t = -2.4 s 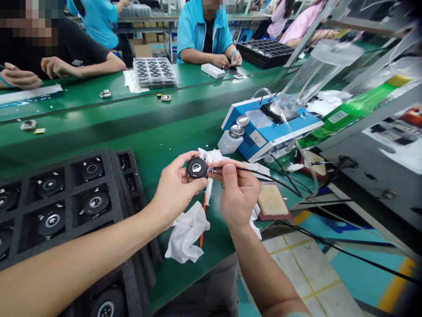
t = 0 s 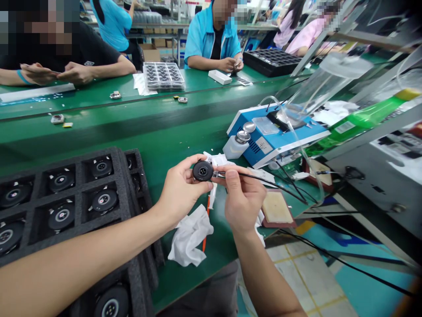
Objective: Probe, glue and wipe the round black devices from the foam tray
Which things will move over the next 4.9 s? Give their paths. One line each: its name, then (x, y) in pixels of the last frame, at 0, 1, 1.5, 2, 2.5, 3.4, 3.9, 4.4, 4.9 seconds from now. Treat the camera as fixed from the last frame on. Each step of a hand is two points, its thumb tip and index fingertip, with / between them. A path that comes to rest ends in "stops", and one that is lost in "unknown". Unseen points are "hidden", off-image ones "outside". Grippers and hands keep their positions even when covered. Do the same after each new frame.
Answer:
round black smartwatch body: (203, 172) (203, 171) (204, 163) (177, 196) (178, 197) (179, 203) (183, 207) stops
probe with black cable: (231, 175) (232, 175) (287, 223) hidden hidden hidden hidden hidden hidden
glue syringe with black tip: (213, 194) (213, 194) (213, 194) (213, 194) (241, 183) (251, 168) (242, 186) stops
left hand: (217, 186)/(210, 160) (218, 186)/(210, 159) (224, 180)/(207, 152) (201, 223)/(183, 175) (196, 224)/(183, 180) (193, 228)/(190, 187) (193, 230)/(195, 190) stops
right hand: (230, 171)/(221, 170) (231, 170)/(221, 170) (276, 216)/(258, 207) (223, 214)/(224, 201) (234, 183)/(233, 173) (353, 106)/(283, 170) (346, 144)/(271, 205) (324, 141)/(268, 200) (306, 155)/(270, 199)

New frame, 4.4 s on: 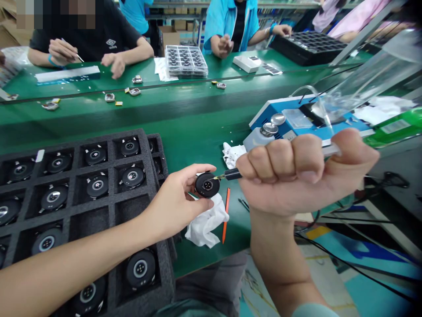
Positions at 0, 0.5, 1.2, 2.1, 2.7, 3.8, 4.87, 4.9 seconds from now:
round black smartwatch body: (207, 185) (206, 184) (206, 184) (206, 183) (207, 183) (199, 179) (59, 191) (66, 185)
glue syringe with black tip: (280, 163) (281, 163) (283, 163) (282, 165) (275, 166) (253, 137) (239, 157) (239, 158)
left hand: (218, 206)/(219, 172) (216, 206)/(218, 171) (215, 204)/(216, 171) (216, 203)/(215, 169) (219, 204)/(216, 170) (218, 202)/(209, 165) (76, 208)/(62, 181) (80, 203)/(67, 178)
right hand: (401, 113)/(306, 181) (374, 128)/(309, 181) outside/(316, 179) (383, 141)/(313, 184) (353, 127)/(305, 182) (258, 110)/(237, 135) (240, 144)/(225, 157) (239, 144)/(225, 157)

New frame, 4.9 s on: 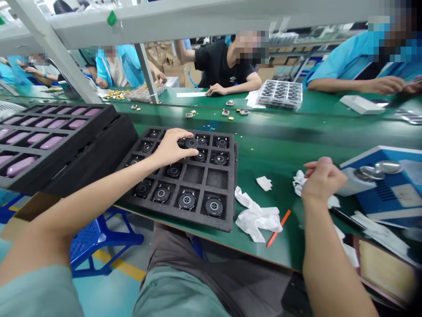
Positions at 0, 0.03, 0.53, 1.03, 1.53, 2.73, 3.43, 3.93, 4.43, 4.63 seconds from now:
round black smartwatch body: (173, 170) (173, 170) (173, 170) (173, 170) (256, 170) (258, 173) stops
glue syringe with black tip: (321, 172) (321, 173) (322, 173) (355, 168) (412, 160) (329, 165) (326, 164) (324, 164) stops
left hand: (198, 152)/(194, 139) (199, 152)/(195, 138) (185, 156)/(182, 143) (178, 170)/(175, 163) (264, 169)/(262, 166) (264, 185)/(266, 167) stops

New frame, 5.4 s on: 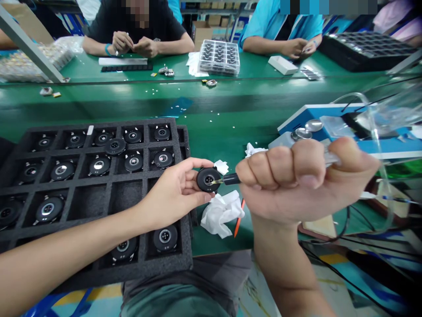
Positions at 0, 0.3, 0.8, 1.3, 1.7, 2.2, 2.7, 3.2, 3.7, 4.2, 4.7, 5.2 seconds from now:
glue syringe with black tip: (279, 169) (280, 169) (282, 170) (285, 169) (288, 168) (289, 167) (288, 166) (288, 165) (287, 165) (287, 165) stops
right hand: (398, 148)/(308, 190) (381, 138)/(310, 189) (358, 127)/(314, 186) (365, 127)/(317, 186) (360, 126)/(321, 184) (369, 122)/(322, 182) (355, 129)/(319, 180) (383, 135)/(323, 182) (421, 148)/(320, 182) (405, 142)/(319, 182) (362, 141)/(315, 182) (350, 126)/(317, 179)

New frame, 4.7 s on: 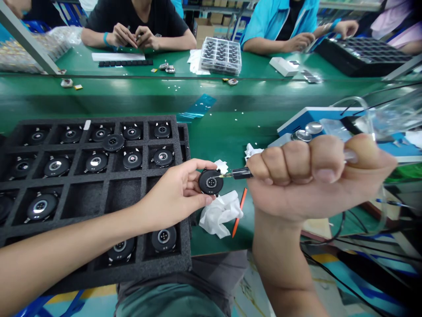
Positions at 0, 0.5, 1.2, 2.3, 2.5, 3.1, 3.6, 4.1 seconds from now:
glue syringe with black tip: (290, 166) (289, 165) (288, 166) (286, 167) (287, 167) (286, 167) (288, 167) (299, 164)
right hand: (374, 143)/(319, 184) (364, 127)/(322, 181) (356, 131)/(322, 183) (370, 130)/(316, 183) (382, 132)/(321, 185) (376, 130)/(319, 181) (383, 128)/(320, 182) (400, 139)/(334, 180)

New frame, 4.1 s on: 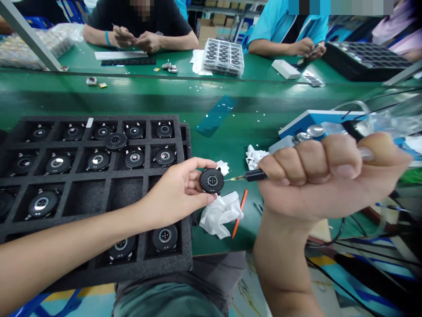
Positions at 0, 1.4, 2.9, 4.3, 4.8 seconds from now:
round black smartwatch body: (212, 180) (216, 172) (243, 176) stops
glue syringe with black tip: (303, 165) (267, 188) (262, 189) stops
left hand: (220, 202)/(218, 171) (235, 199)/(214, 158) (250, 193)/(246, 164) stops
right hand: (407, 141)/(338, 182) (260, 186)/(263, 176) (281, 183)/(277, 178) (281, 184)/(274, 181) (280, 184)/(274, 181)

